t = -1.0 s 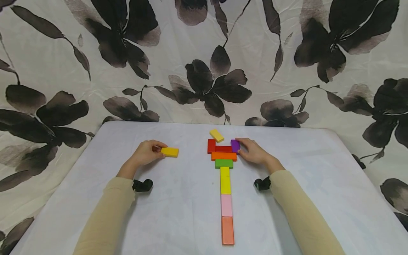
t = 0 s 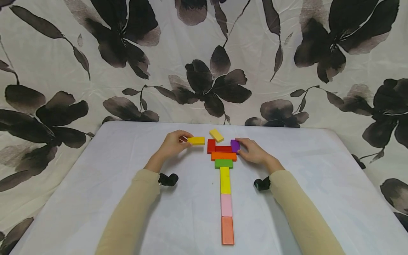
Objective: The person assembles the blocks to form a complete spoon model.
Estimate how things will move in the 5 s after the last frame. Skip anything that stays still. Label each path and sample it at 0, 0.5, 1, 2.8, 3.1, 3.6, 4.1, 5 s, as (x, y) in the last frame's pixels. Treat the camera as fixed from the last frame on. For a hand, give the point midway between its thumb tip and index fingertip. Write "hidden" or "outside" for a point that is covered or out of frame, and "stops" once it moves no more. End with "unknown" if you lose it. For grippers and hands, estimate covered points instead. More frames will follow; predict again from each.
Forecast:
bright yellow rectangular block: (196, 141) (212, 141) (222, 142) stops
left hand: (186, 141) (202, 140) (211, 141) (214, 141) (214, 141) (214, 141) (210, 132) (205, 133)

